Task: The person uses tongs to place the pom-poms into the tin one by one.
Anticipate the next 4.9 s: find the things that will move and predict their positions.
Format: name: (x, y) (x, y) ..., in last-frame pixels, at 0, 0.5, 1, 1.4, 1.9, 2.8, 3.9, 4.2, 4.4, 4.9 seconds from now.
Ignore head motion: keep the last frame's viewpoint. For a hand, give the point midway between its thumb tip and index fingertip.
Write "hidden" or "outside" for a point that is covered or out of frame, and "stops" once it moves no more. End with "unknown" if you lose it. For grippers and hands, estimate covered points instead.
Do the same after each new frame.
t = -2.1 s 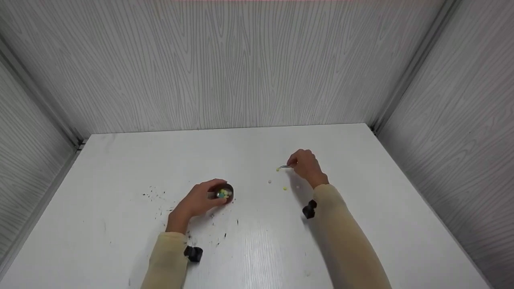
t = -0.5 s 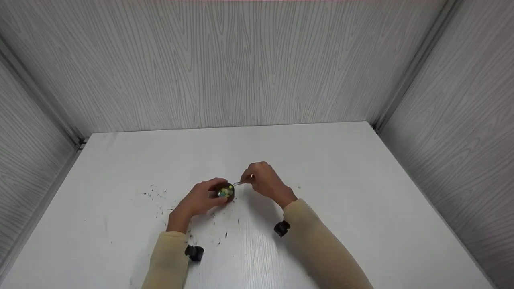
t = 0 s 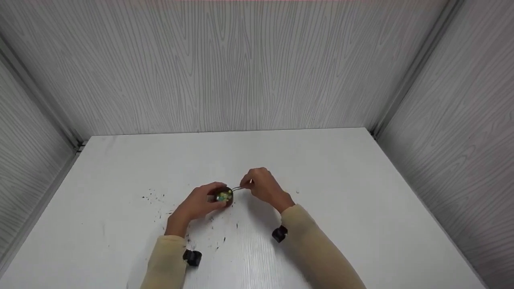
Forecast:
metal tweezers: (242, 187) (242, 187) (247, 184) (267, 180) (281, 178) (281, 180) (262, 181) (250, 183) (244, 184) (239, 186)
pale pink pom-pom: (270, 185) (270, 185) (270, 185) (270, 185) (270, 185) (270, 185) (250, 186) (238, 189) (232, 190) (227, 193)
right hand: (240, 181) (240, 180) (245, 178) (264, 176) (277, 175) (277, 177) (260, 177) (247, 179) (241, 179) (235, 181)

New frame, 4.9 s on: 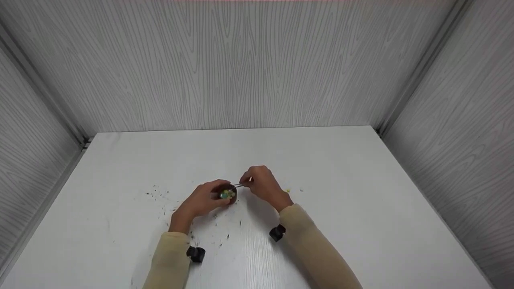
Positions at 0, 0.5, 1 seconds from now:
metal tweezers: (243, 184) (250, 181) (287, 179)
right hand: (239, 179) (248, 176) (283, 175)

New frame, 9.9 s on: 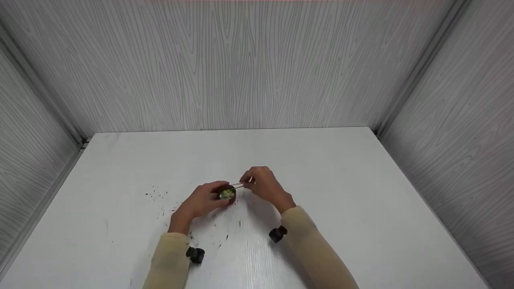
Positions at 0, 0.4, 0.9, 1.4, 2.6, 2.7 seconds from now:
metal tweezers: (243, 184) (263, 179) (292, 171) (314, 167) (345, 180) (345, 180)
right hand: (239, 179) (260, 175) (286, 169) (310, 164) (341, 178) (343, 179)

